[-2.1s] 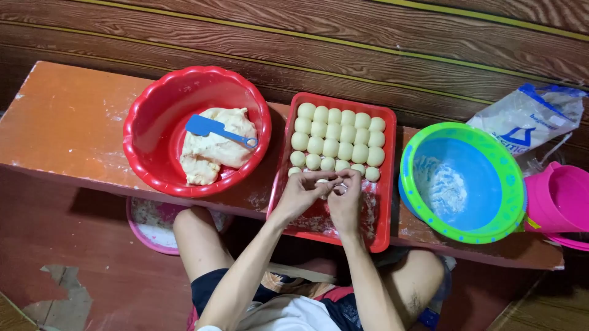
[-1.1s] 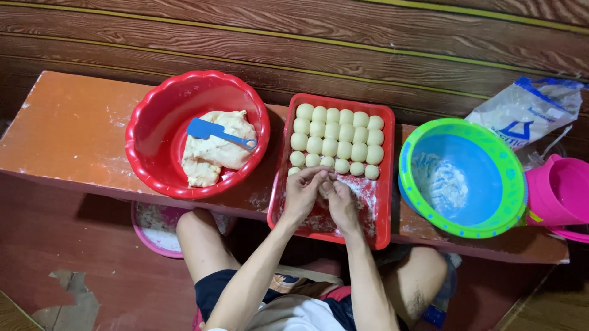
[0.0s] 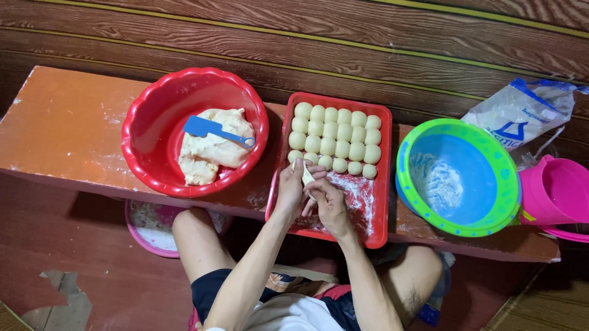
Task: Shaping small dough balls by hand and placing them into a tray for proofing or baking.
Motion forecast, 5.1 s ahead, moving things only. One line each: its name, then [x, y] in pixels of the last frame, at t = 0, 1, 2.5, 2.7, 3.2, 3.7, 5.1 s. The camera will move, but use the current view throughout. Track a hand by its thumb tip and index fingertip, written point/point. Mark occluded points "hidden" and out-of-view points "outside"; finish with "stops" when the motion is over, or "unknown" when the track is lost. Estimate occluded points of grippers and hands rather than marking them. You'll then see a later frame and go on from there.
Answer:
small piece of dough: [307, 178] [320, 184] hidden hidden hidden hidden hidden
left hand: [298, 158]/[310, 163] [325, 177]/[334, 169] [321, 175]/[320, 143] [331, 212]/[343, 171] [339, 191]/[328, 155] [300, 225]/[326, 190] [271, 209]/[314, 167]
right hand: [311, 188]/[303, 189] [323, 180]/[333, 177] [337, 198]/[337, 165] [336, 198]/[333, 152] [346, 230]/[349, 167] [310, 230]/[340, 182] [296, 289]/[309, 228]

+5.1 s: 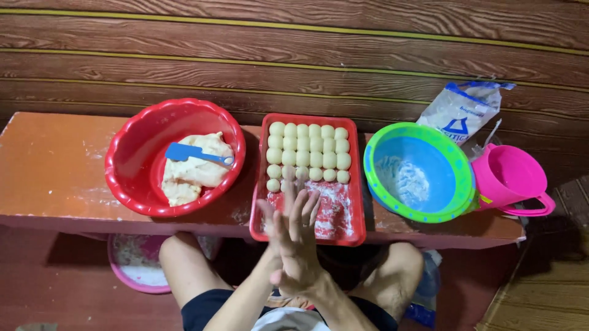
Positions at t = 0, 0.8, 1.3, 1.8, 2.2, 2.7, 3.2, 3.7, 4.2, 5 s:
small piece of dough: hidden hidden hidden [284, 230] [278, 220] [271, 210] hidden hidden hidden hidden
left hand: [251, 206]/[286, 168] [272, 227]/[297, 191] [254, 224]/[297, 188] [244, 208]/[282, 173] [230, 199]/[266, 168] [280, 196]/[286, 196] [300, 212]/[296, 208] [298, 208]/[294, 206] [297, 208]/[293, 207] [292, 199]/[294, 197]
right hand: [277, 260]/[281, 205] [267, 257]/[272, 195] [275, 227]/[285, 184] [268, 235]/[273, 182] [251, 242]/[254, 185] [320, 197]/[318, 178] [488, 97]/[478, 89] [472, 115]/[470, 117] [473, 98]/[471, 92] [355, 173]/[358, 165]

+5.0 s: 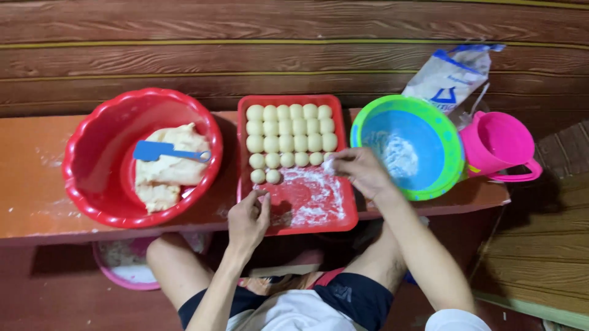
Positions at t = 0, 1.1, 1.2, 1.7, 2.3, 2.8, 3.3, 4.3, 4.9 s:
left hand: [267, 199]/[269, 196] [260, 197]/[267, 197] [259, 197]/[267, 197] [253, 196]/[267, 195] [252, 195]/[262, 189] [260, 198]/[265, 194] [255, 199]/[265, 195] [262, 184]/[251, 165] [268, 173]/[280, 152]
right hand: [332, 165]/[334, 156] [290, 222]/[295, 204] [286, 226]/[290, 212] [273, 220]/[280, 218] [281, 222]/[282, 212] [300, 203]/[307, 187] [273, 219]/[279, 214] [308, 193]/[307, 181] [305, 190]/[299, 153]

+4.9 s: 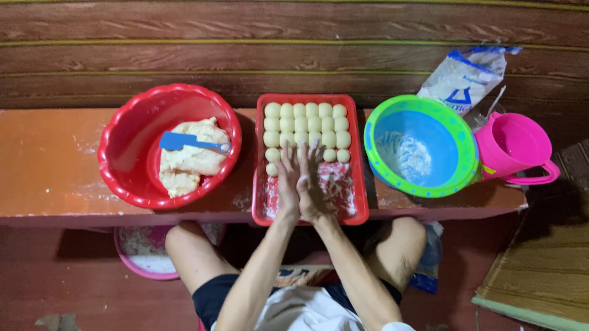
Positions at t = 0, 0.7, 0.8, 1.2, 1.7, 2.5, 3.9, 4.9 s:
left hand: [280, 164]/[291, 145] [268, 178]/[295, 158] [272, 176]/[296, 160] [285, 185]/[294, 154] [288, 182]/[289, 149] [277, 184]/[270, 166] [285, 188]/[282, 177] [302, 198]/[303, 194]
right hand: [314, 177]/[309, 144] [295, 200]/[294, 149] [290, 206]/[290, 149] [300, 187]/[294, 139] [330, 175]/[311, 154] [320, 169]/[317, 156] [300, 166]/[292, 146] [320, 158]/[309, 149]

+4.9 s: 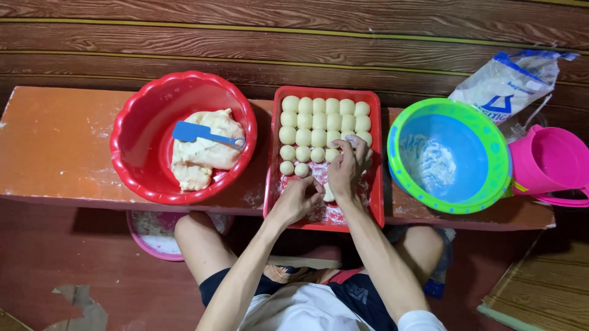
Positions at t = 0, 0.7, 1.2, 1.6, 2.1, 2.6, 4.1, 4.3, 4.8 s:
small piece of dough: [329, 193] hidden hidden hidden hidden hidden [340, 194] [332, 195] [318, 198]
left hand: [319, 198]/[321, 194] [300, 184]/[301, 188] [298, 178]/[298, 181] [293, 178]/[297, 180] [298, 184]/[299, 185] [301, 185]/[304, 186] [338, 199]/[334, 190] [333, 197]/[331, 189] [292, 184]/[296, 184]
right hand: [342, 156]/[332, 146] [306, 170]/[302, 148] [294, 194]/[291, 160] [296, 180]/[294, 152] [309, 176]/[306, 152] [308, 199]/[296, 171] [340, 148]/[319, 139] [348, 143]/[332, 134] [319, 161]/[319, 146]

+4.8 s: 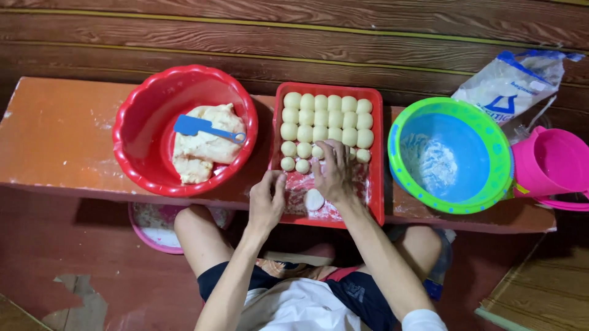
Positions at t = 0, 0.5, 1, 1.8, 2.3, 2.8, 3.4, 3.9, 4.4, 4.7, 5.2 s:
left hand: [284, 181]/[289, 182] [270, 178]/[276, 176] [268, 177]/[271, 174] [269, 176]/[269, 173] [275, 177]/[276, 174] [277, 180]/[278, 176] [277, 178]/[277, 174] [275, 181]/[273, 177] [279, 179]/[276, 178] [278, 180]/[275, 178] [283, 179]/[281, 175]
right hand: [313, 160]/[312, 145] [284, 182]/[272, 159] [285, 181]/[268, 159] [299, 154]/[291, 145] [300, 163]/[291, 158] [288, 173]/[279, 153] [290, 177]/[274, 160] [286, 193]/[266, 172] [316, 168]/[308, 158] [314, 200]/[312, 181] [320, 190]/[316, 180]

